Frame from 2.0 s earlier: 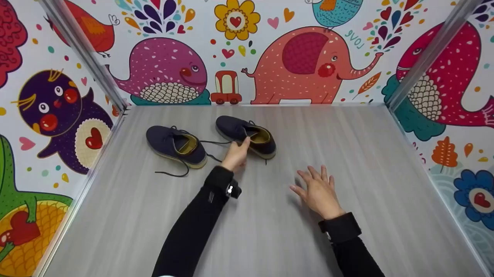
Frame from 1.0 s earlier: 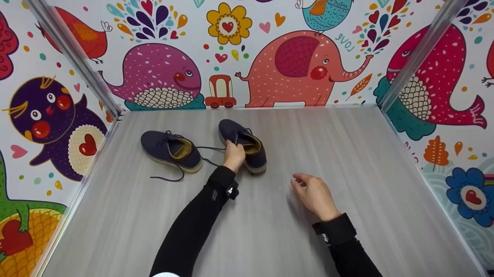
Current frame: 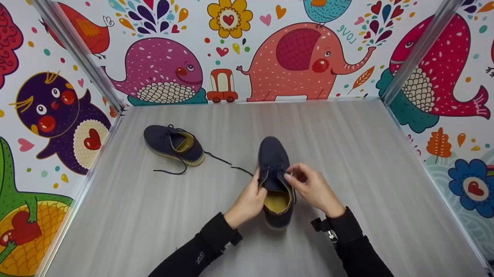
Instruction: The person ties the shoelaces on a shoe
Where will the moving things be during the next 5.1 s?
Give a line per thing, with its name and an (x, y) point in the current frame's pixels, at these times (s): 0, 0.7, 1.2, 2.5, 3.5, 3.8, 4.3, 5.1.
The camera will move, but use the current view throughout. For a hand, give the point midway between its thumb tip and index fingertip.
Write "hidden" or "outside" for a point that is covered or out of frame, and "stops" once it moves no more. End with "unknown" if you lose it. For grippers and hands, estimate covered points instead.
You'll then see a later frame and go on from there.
navy lace-up shoe with yellow lining: (275, 182) (276, 198) (275, 198) (277, 198) (277, 203) (277, 200) stops
left hand: (262, 178) (263, 208) (244, 196) (233, 162) (311, 176) (297, 164) (268, 169) (261, 178)
right hand: (286, 178) (295, 193) (301, 180) (329, 188) (338, 194) (339, 195) (332, 175) (288, 171)

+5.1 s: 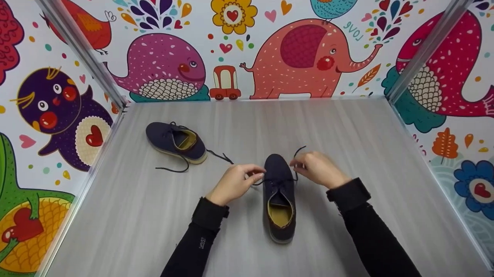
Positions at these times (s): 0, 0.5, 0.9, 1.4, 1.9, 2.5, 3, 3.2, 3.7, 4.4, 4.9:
left hand: (264, 177) (272, 182) (271, 182) (267, 184) (251, 191) (271, 185) (272, 184) (271, 183) (270, 185) (271, 187) (268, 189)
right hand: (292, 170) (299, 188) (318, 181) (342, 173) (350, 172) (311, 179) (282, 185) (280, 187) (294, 189) (300, 190) (335, 189)

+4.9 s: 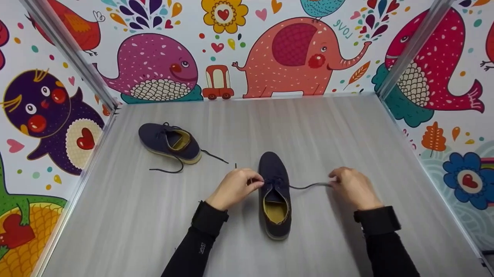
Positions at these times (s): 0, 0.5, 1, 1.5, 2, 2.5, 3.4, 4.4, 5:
left hand: (263, 187) (265, 188) (245, 185) (262, 193) (252, 194) (248, 195) (253, 181) (253, 172) (264, 165)
right hand: (329, 184) (287, 191) (309, 190) (291, 195) (303, 193) (304, 196) (304, 199) (317, 189) (317, 193)

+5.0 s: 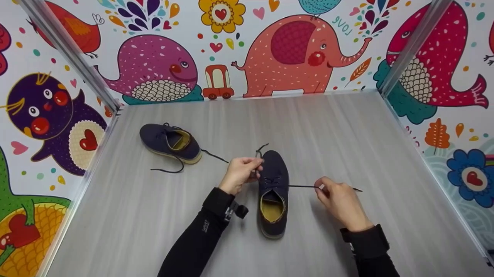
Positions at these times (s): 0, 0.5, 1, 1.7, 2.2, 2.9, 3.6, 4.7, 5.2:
left hand: (263, 164) (260, 178) (262, 178) (262, 178) (254, 172) (254, 177) (252, 206) (244, 181) (263, 199)
right hand: (316, 192) (312, 172) (251, 159) (257, 195) (260, 189) (264, 183) (268, 178) stops

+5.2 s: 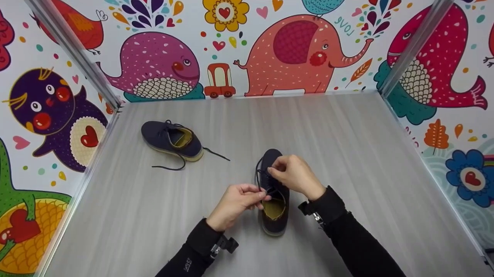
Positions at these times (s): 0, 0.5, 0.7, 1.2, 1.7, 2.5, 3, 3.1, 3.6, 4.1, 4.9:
left hand: (265, 196) (264, 193) (269, 196) (275, 207) (259, 192) (267, 196) (266, 189) (268, 191) (272, 197) (263, 188) (264, 187)
right hand: (270, 175) (270, 175) (269, 174) (269, 175) (269, 177) (269, 177) (271, 176) (270, 176) (270, 175) (268, 179) (273, 196)

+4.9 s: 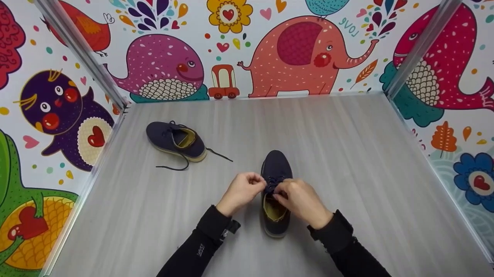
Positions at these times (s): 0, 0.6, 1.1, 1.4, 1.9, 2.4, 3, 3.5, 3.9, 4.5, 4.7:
left hand: (265, 188) (263, 187) (264, 188) (265, 190) (270, 195) (276, 196) (273, 182) (269, 183) (262, 180) (253, 184) (259, 183)
right hand: (275, 198) (278, 187) (270, 186) (271, 185) (279, 182) (278, 180) (275, 183) (275, 196) (286, 186) (291, 190) (288, 187)

